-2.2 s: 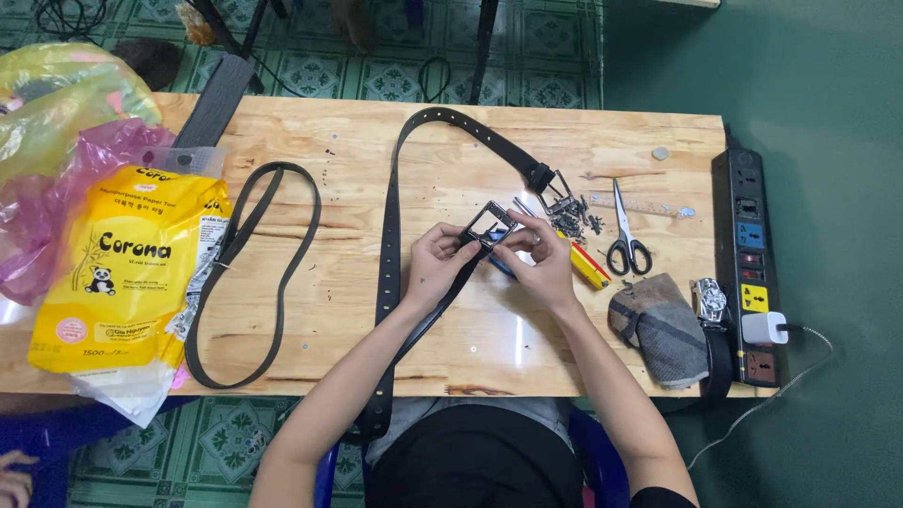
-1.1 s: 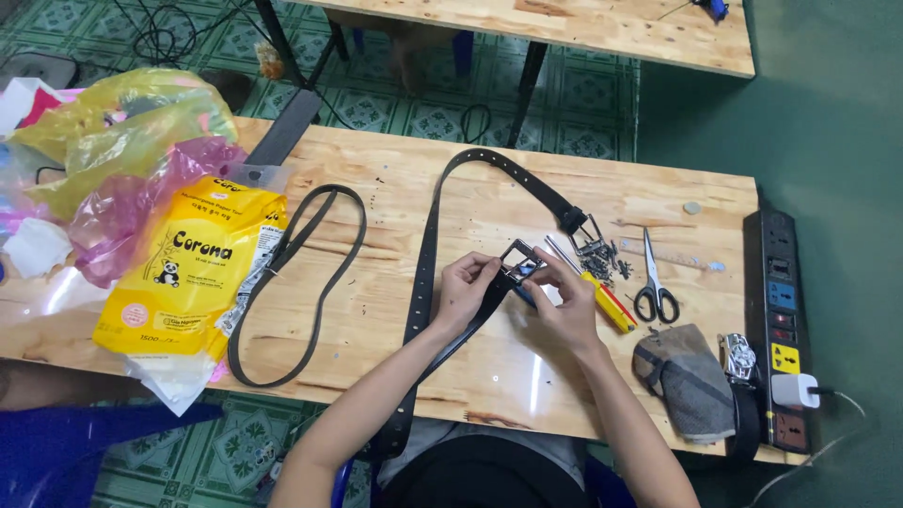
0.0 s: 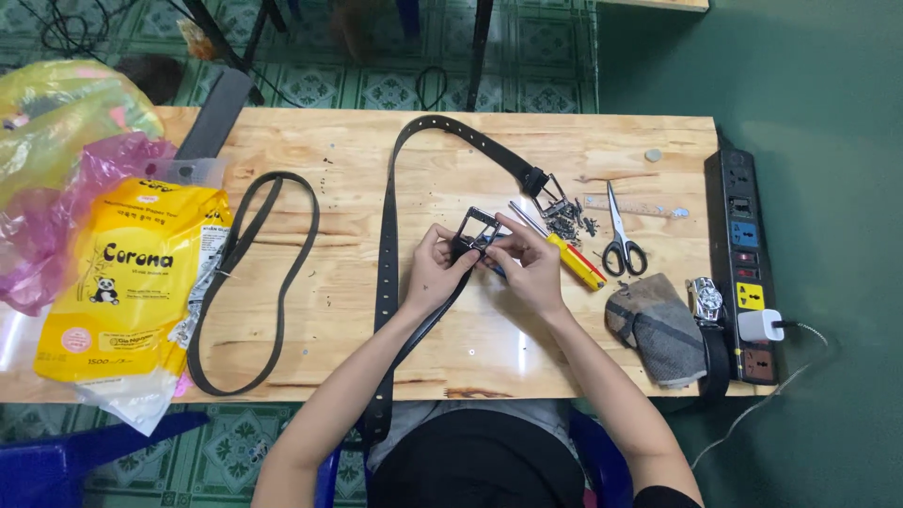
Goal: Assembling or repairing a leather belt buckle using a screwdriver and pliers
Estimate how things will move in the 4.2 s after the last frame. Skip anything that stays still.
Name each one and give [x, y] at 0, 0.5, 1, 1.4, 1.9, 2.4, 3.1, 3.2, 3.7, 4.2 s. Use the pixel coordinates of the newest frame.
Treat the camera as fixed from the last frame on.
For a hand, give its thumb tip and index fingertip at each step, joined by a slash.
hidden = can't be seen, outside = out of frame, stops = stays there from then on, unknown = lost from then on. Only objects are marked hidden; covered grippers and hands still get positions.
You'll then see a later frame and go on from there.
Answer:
black leather belt with metal buckle: [456, 289] [447, 298] [448, 298] [449, 298] [432, 321] stops
left hand: [477, 250]/[462, 238] [481, 261]/[463, 238] [482, 260]/[467, 236] [480, 260]/[468, 237] [494, 297]/[493, 271] [493, 291]/[494, 259] stops
right hand: [489, 249]/[500, 209] [491, 253]/[502, 211] [491, 254]/[503, 212] [489, 259]/[503, 215] [497, 302]/[511, 293] [494, 293]/[503, 272] [502, 292]/[518, 284] [500, 293]/[518, 284] [499, 290]/[510, 271] [501, 293]/[499, 265]

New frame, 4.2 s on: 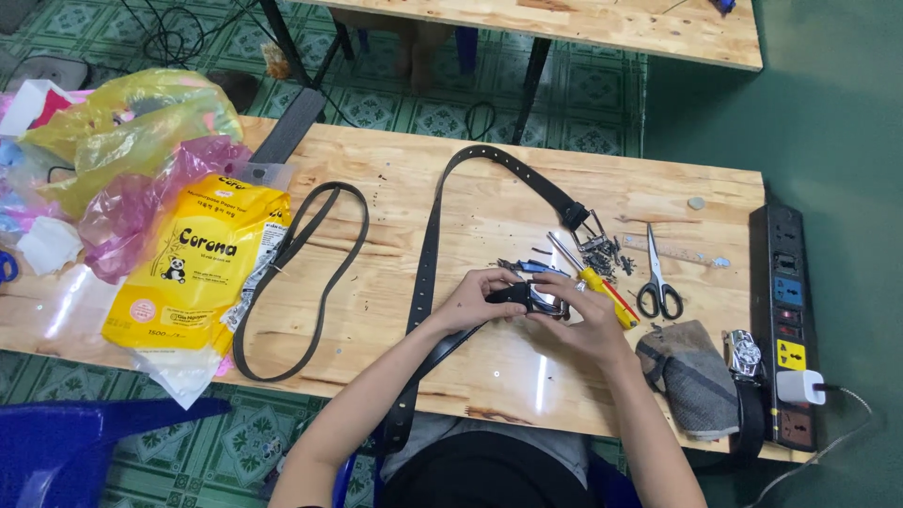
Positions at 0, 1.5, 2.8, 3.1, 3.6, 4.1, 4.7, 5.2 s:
left hand: [524, 313]/[525, 285] [524, 298]/[526, 281] [523, 283]/[527, 274] stops
right hand: [533, 315]/[535, 287] [535, 305]/[534, 271] stops

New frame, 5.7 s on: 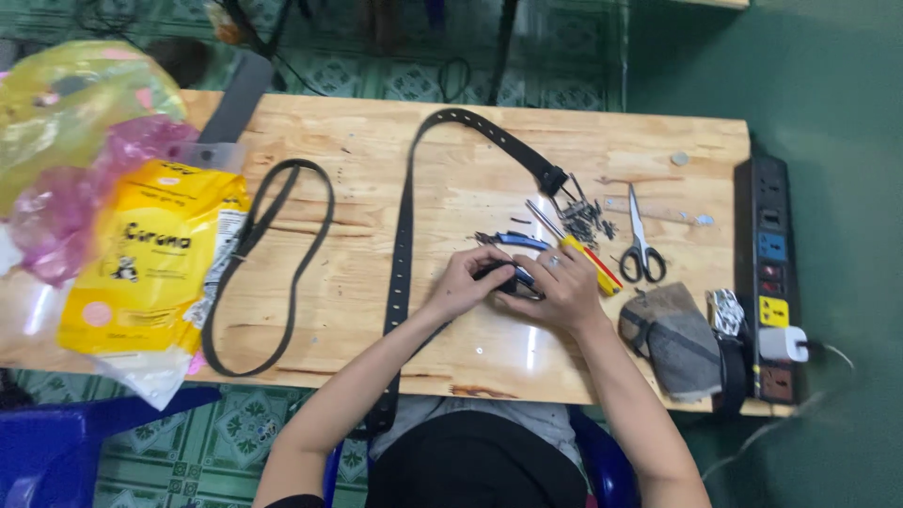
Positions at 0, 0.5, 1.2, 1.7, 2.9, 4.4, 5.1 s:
black leather belt with metal buckle: [440, 329] [441, 330] [439, 329] [446, 325] [458, 313] [454, 322] [455, 322]
left hand: [513, 267]/[516, 260] [516, 272]/[517, 264] [517, 293]/[517, 271] [515, 293]/[516, 272] [510, 278]/[511, 265] [506, 257]/[506, 252] [506, 256]/[504, 251]
right hand: [498, 287]/[517, 260] [501, 293]/[513, 262] [508, 297]/[517, 262] [506, 296]/[514, 259] [496, 297]/[506, 244] [504, 290]/[503, 247] [504, 295]/[499, 251]

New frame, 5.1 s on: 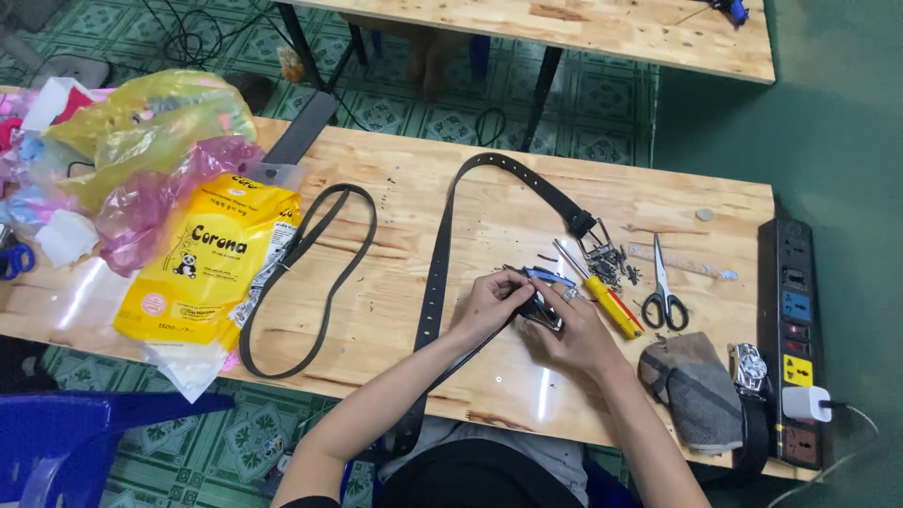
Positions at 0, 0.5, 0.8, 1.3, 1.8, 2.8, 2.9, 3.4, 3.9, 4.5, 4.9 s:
black leather belt with metal buckle: [480, 346] [476, 353] [477, 353] [485, 340] [484, 344] [505, 334] [505, 335] [507, 329] [510, 331] [510, 332] [496, 356]
left hand: [533, 288]/[532, 283] [536, 286]/[540, 283] [537, 290]/[540, 285] [537, 290]/[536, 288] [544, 299]/[541, 291] [516, 340]/[521, 343] [517, 341]/[523, 335] [511, 326]/[513, 340] [535, 347]/[533, 314] [531, 346]/[527, 320] [510, 374]/[504, 340]
right hand: [530, 323]/[529, 281] [525, 322]/[534, 283] [525, 319]/[546, 293] [523, 323]/[540, 293] [525, 324]/[537, 286] [535, 352]/[539, 312] [535, 355]/[538, 315] [526, 348]/[522, 312] [534, 365]/[529, 309] [538, 346]/[535, 313] [526, 368]/[521, 336]

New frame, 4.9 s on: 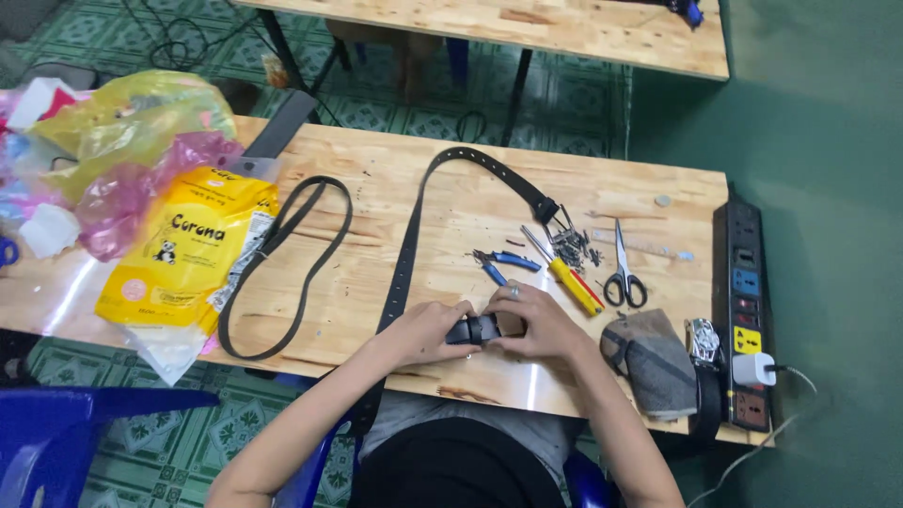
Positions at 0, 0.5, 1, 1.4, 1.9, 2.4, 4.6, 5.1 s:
black leather belt with metal buckle: [460, 333] [440, 336] [430, 341] [397, 371] [356, 353] [291, 356] [391, 326] [402, 312]
left hand: [473, 350]/[469, 319] [462, 347]/[456, 316] [445, 364]/[450, 314] [302, 414]/[321, 381] outside/[41, 459] outside unknown
right hand: [487, 343]/[483, 314] [465, 343]/[461, 311] [451, 353]/[447, 316] [508, 352]/[502, 314] [644, 253]/[656, 206] [584, 267]/[583, 233] [487, 281]/[487, 257] [471, 268]/[470, 242]

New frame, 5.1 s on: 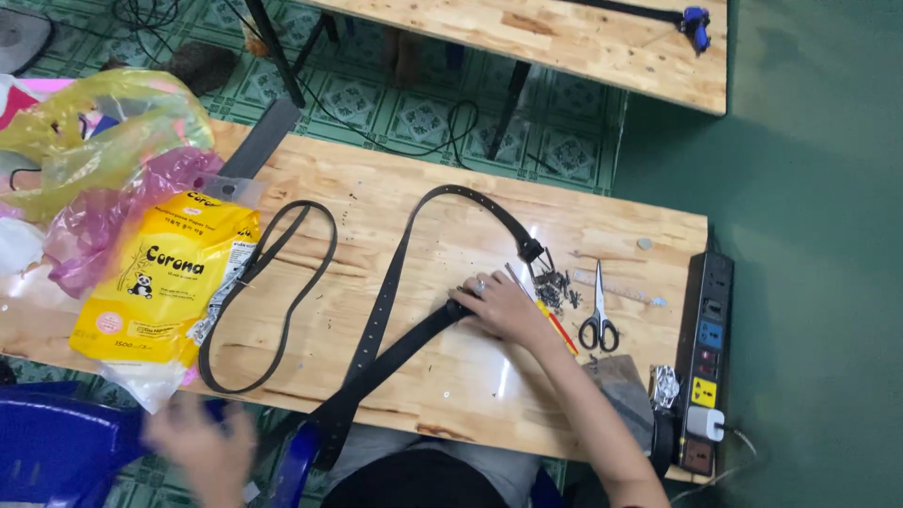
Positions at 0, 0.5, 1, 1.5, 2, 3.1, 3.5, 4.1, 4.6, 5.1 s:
black leather belt with metal buckle: [384, 365] [403, 337] [414, 306] [428, 285] [426, 290] [432, 296] [438, 296] [436, 268] [452, 255] [448, 265]
left hand: [242, 410]/[194, 386] [436, 295]/[439, 282] [432, 267]/[434, 255] [444, 283]/[435, 256] [446, 284]/[439, 263] [450, 293]/[445, 259] [454, 300]/[445, 261] [452, 263]/[444, 233] [464, 253]/[455, 227] [457, 273]/[445, 245]
right hand: [454, 322]/[455, 295] [440, 308]/[441, 275] [460, 281]/[465, 251] [465, 274]/[470, 254] [460, 277]/[467, 259] [463, 280]/[468, 265] [463, 283]/[468, 268] [480, 281]/[480, 269] [477, 286]/[474, 279] [469, 290]/[463, 286]

